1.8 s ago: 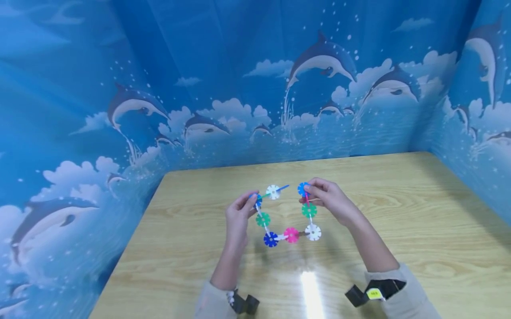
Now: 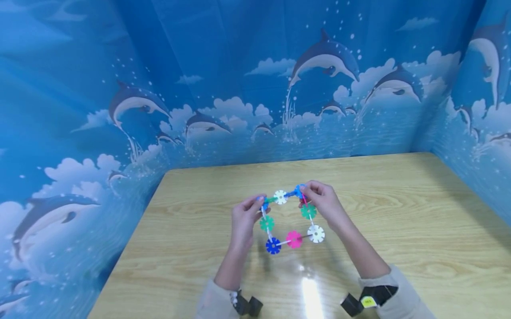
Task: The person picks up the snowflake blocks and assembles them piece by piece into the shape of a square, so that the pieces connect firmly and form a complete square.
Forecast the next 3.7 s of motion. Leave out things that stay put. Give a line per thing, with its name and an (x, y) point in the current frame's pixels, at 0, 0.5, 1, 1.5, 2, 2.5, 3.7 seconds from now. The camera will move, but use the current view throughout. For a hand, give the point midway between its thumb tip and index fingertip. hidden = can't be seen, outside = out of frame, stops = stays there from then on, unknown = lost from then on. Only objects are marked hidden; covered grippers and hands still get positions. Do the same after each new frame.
square of colorful snowflake blocks: (288, 219) (285, 217) (284, 215) (285, 215) (282, 216) (288, 217) (305, 228)
left hand: (263, 197) (261, 194) (259, 192) (259, 193) (259, 192) (265, 192) (282, 208)
right hand: (299, 192) (298, 190) (296, 185) (297, 185) (297, 185) (302, 186) (316, 206)

